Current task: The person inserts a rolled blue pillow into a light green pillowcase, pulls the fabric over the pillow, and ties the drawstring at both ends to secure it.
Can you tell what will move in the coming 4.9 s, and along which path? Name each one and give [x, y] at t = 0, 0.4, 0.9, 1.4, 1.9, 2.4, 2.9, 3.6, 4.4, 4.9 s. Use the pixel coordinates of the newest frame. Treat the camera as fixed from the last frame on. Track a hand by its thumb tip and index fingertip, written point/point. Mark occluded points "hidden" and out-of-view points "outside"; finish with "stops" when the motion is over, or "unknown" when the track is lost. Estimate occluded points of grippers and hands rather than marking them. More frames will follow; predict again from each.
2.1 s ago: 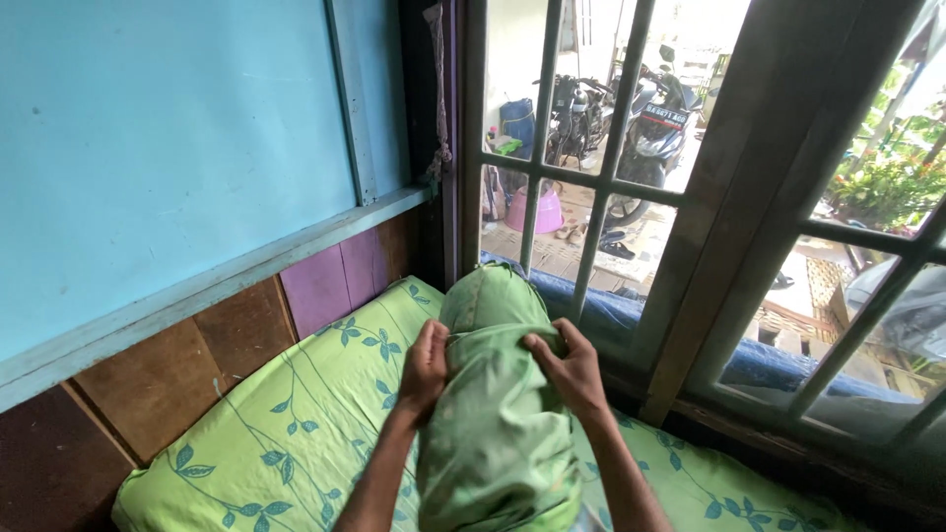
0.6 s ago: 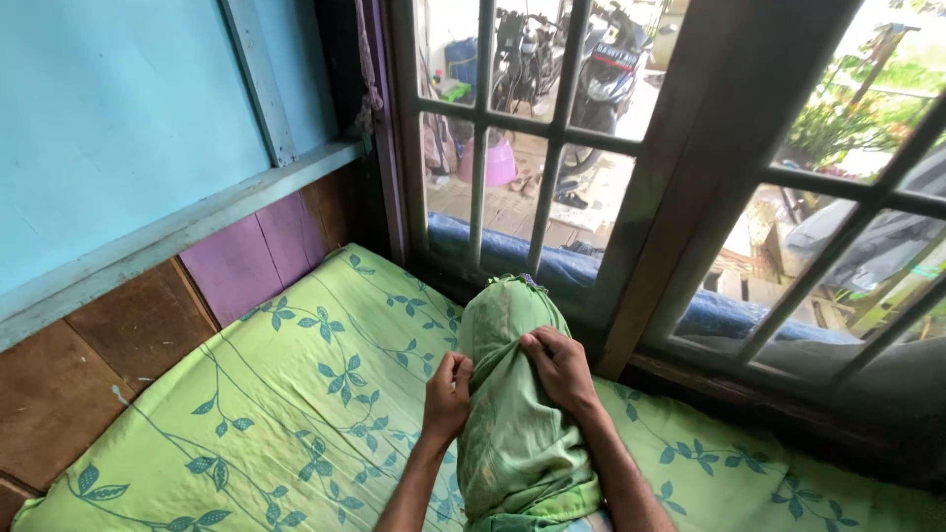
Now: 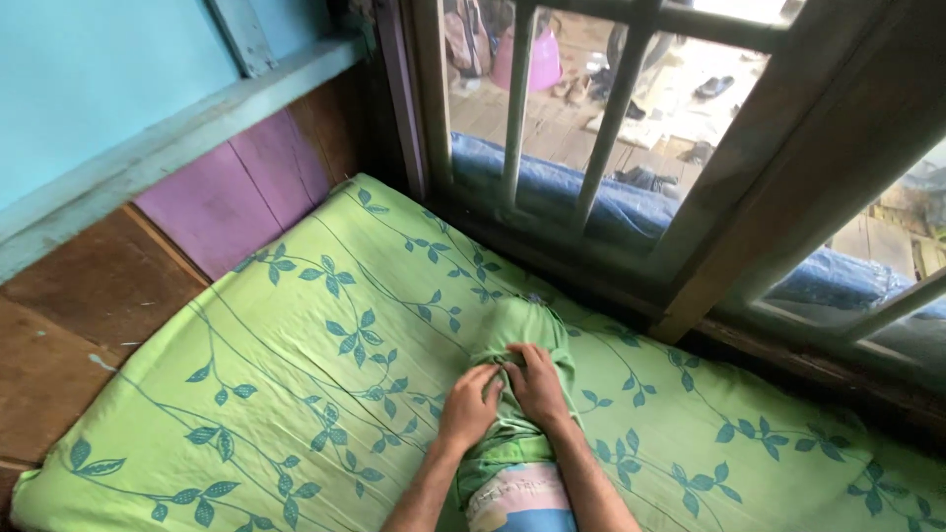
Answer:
light green drawstring pillowcase: [511, 387] [511, 388] [499, 393] [485, 393] [487, 386] [479, 384] [481, 395] [484, 400] [490, 345] [486, 371]
blue patterned bolster pillow: [520, 499] [526, 513] [526, 522] outside outside outside outside outside [498, 526] outside
left hand: [501, 383]/[499, 364] [492, 385]/[489, 390] [496, 421]/[482, 414] [470, 431]/[456, 425] [511, 465]/[492, 430] [488, 460]/[484, 456] [491, 490]/[491, 475] [470, 490]/[474, 463] [476, 418]/[477, 395] [498, 427]/[509, 407]
right hand: [507, 364]/[510, 349] [539, 390]/[539, 380] [537, 402]/[533, 401] [532, 417]/[526, 413] [523, 462]/[528, 422] [515, 451]/[521, 452] [528, 472]/[508, 451] [521, 488]/[521, 493] [548, 435]/[544, 410] [551, 445]/[536, 393]

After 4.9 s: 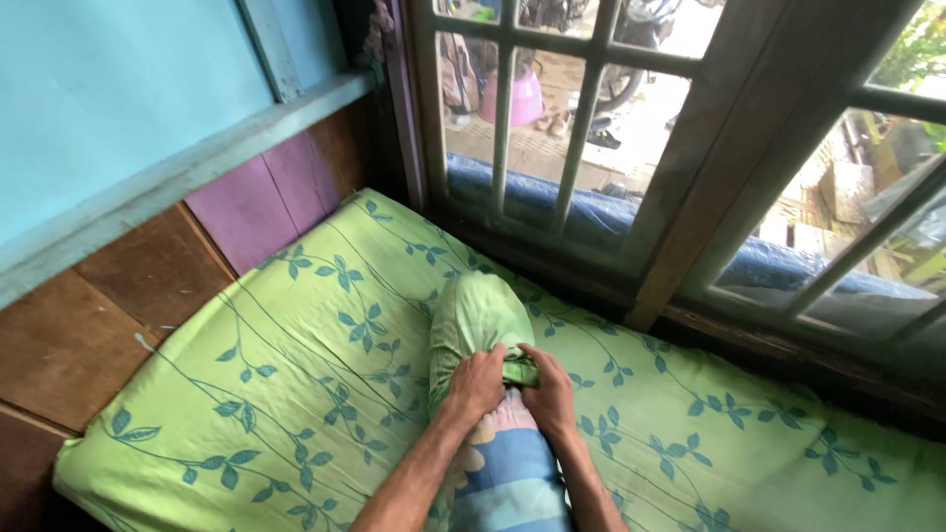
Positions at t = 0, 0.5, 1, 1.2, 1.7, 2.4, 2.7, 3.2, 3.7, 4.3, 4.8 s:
light green drawstring pillowcase: [480, 328] [482, 337] [468, 345] [462, 319] [483, 340] [480, 332] [487, 342] [486, 356] [481, 359] [489, 330] [479, 351]
blue patterned bolster pillow: [503, 465] [500, 482] [508, 487] [505, 472] [513, 471] [503, 481] [504, 479] [527, 495] [513, 502] [504, 489] [489, 484]
left hand: [491, 373]/[500, 358] [475, 387]/[476, 374] [472, 412]/[469, 408] [508, 376]/[499, 382] [524, 388]/[525, 371] [481, 379]/[502, 360] [461, 392]/[471, 374] [498, 419]/[500, 416] [488, 426]/[477, 411] [495, 390]/[501, 378] [466, 415]/[476, 397]
right hand: [536, 390]/[524, 346] [521, 407]/[519, 416] [532, 413]/[521, 414] [544, 382]/[530, 389] [549, 407]/[543, 411] [542, 401]/[519, 388] [550, 411]/[529, 392] [564, 419]/[539, 387] [514, 425]/[515, 407] [544, 384]/[549, 382] [533, 414]/[537, 407]

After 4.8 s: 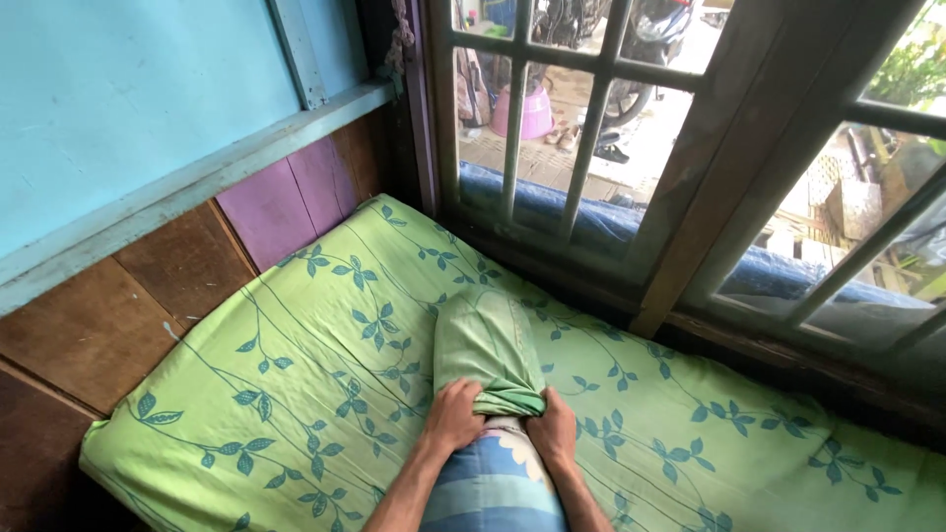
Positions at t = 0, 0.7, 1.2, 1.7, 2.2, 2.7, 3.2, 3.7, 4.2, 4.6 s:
light green drawstring pillowcase: [486, 350] [481, 365] [479, 368] [488, 382] [481, 363] [474, 374] [474, 393] [489, 369] [512, 371] [644, 280]
blue patterned bolster pillow: [492, 479] [497, 510] [492, 524] outside [471, 484] [468, 494] [476, 531] [483, 503] outside outside
left hand: [471, 411]/[482, 394] [457, 452]/[474, 436] [440, 447]/[442, 428] [491, 473]/[480, 446] [439, 431]/[448, 425] [425, 450]/[421, 437] [431, 474]/[420, 472] [432, 417]/[435, 406] [440, 411]/[454, 405] [488, 342]/[510, 350]
right hand: [537, 413]/[540, 407] [516, 438]/[509, 422] [529, 433]/[510, 413] [567, 424]/[566, 416] [541, 405]/[548, 392] [519, 453]/[522, 434] [528, 470]/[522, 471] [548, 414]/[547, 421] [592, 437]/[585, 406] [825, 509]/[842, 488]

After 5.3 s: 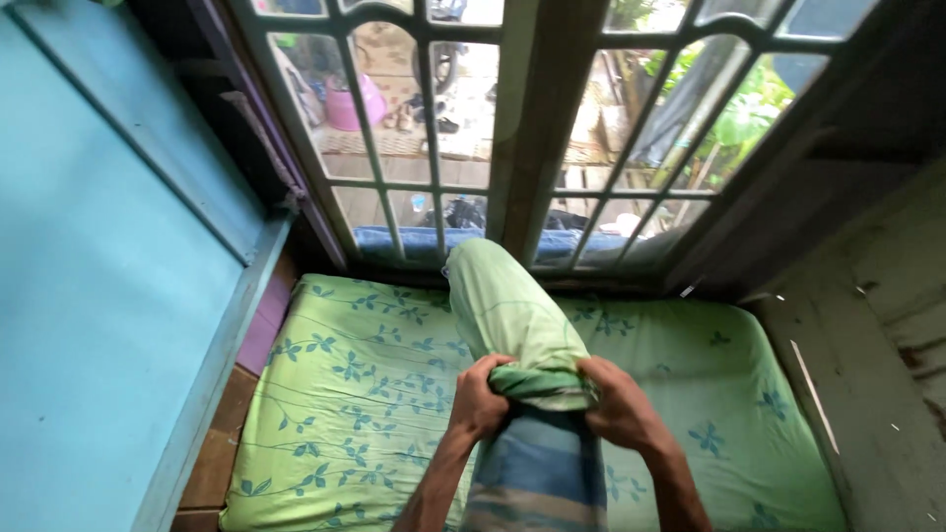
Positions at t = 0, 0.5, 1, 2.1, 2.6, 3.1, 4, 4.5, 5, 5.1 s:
light green drawstring pillowcase: [517, 325] [537, 313] [556, 287] [517, 264] [538, 259] [514, 279] [573, 262] [603, 271] [581, 279] [572, 279]
blue patterned bolster pillow: [538, 470] [543, 466] [561, 424] [574, 396] [573, 394] [585, 388] [605, 407] [621, 414] [631, 415] [630, 414]
left hand: [500, 395]/[514, 366] [521, 376]/[528, 351] [538, 358]/[549, 354] [553, 339]/[562, 314] [551, 332]/[536, 320] [551, 344]/[548, 337] [582, 329]/[587, 316] [580, 336]/[575, 326] [586, 341]/[598, 340] [591, 341]/[597, 342]
right hand: [576, 404]/[571, 383] [571, 397]/[565, 379] [581, 358]/[580, 350] [580, 327]/[572, 318] [579, 330]/[568, 322] [606, 321]/[588, 313] [609, 343]/[605, 325] [641, 355]/[636, 342] [679, 353]/[660, 324] [667, 352]/[645, 318]

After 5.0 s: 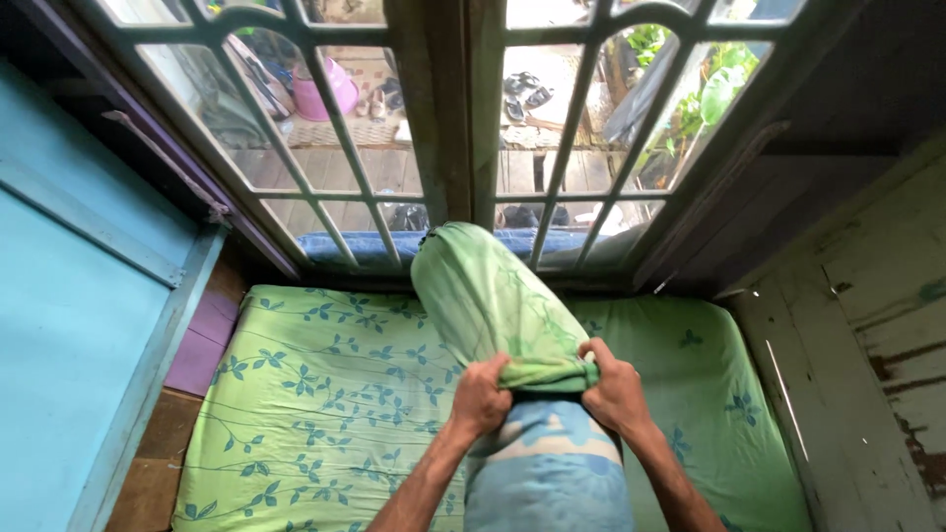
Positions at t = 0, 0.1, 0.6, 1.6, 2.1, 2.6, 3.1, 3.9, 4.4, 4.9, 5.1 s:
light green drawstring pillowcase: [497, 310] [487, 311] [463, 302] [385, 321] [348, 338] [376, 313] [370, 302] [388, 310] [371, 314] [358, 342] [366, 352]
blue patterned bolster pillow: [544, 464] [543, 463] [511, 455] [408, 459] [379, 490] [390, 454] [420, 456] [426, 468] [433, 463] [434, 478] [436, 483]
left hand: [502, 380]/[514, 378] [506, 380]/[512, 382] [470, 378]/[483, 354] [348, 383]/[343, 347] [328, 411]/[332, 388] [334, 365]/[345, 353] [360, 359]/[359, 342] [374, 368]/[368, 362] [390, 370]/[390, 380] [384, 413]/[384, 387] [390, 420]/[396, 396]
right hand: [599, 391]/[581, 358] [587, 391]/[564, 353] [506, 374]/[503, 363] [454, 390]/[435, 360] [409, 411]/[391, 403] [400, 362]/[384, 352] [422, 363]/[398, 332] [424, 376]/[402, 351] [443, 371]/[415, 341] [443, 382]/[415, 373] [442, 381]/[428, 383]

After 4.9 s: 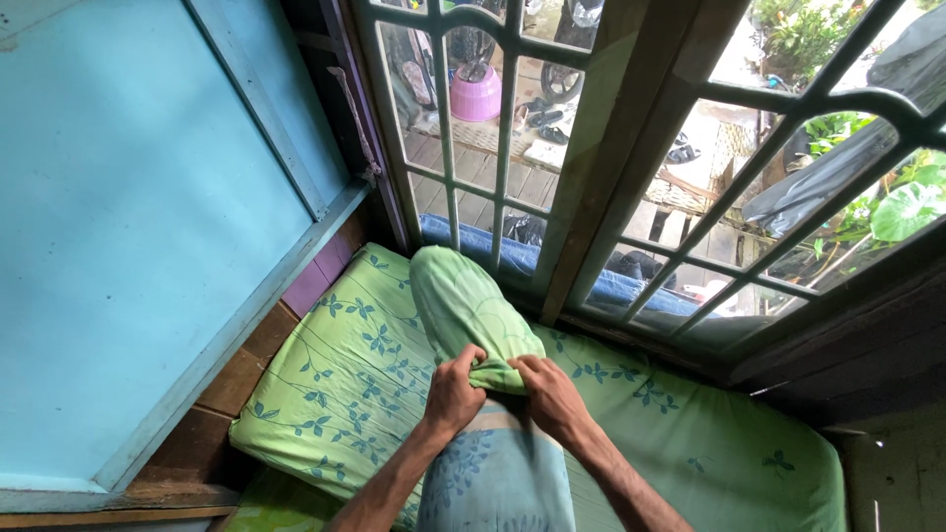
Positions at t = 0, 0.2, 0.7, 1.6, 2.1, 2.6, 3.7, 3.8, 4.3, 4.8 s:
light green drawstring pillowcase: [473, 316] [478, 327] [498, 309] [448, 336] [454, 347] [472, 359] [470, 349] [470, 349] [468, 330] [462, 330]
blue patterned bolster pillow: [497, 464] [498, 469] [499, 461] [448, 454] [458, 428] [470, 428] [485, 424] [483, 423] [476, 399] [481, 398]
left hand: [474, 386]/[483, 364] [479, 394]/[490, 376] [479, 388]/[490, 367] [449, 371]/[454, 360] [461, 374]/[463, 369] [461, 384]/[469, 369] [463, 371]/[461, 370] [464, 367]/[459, 363] [447, 334]/[458, 328] [441, 352]/[444, 354]
right hand: [533, 383]/[510, 364] [533, 382]/[519, 378] [523, 384]/[524, 385] [497, 376]/[487, 361] [505, 382]/[496, 370] [502, 389]/[494, 369] [501, 354]/[500, 341] [503, 360]/[504, 339] [501, 356]/[499, 346] [497, 338]/[495, 333]

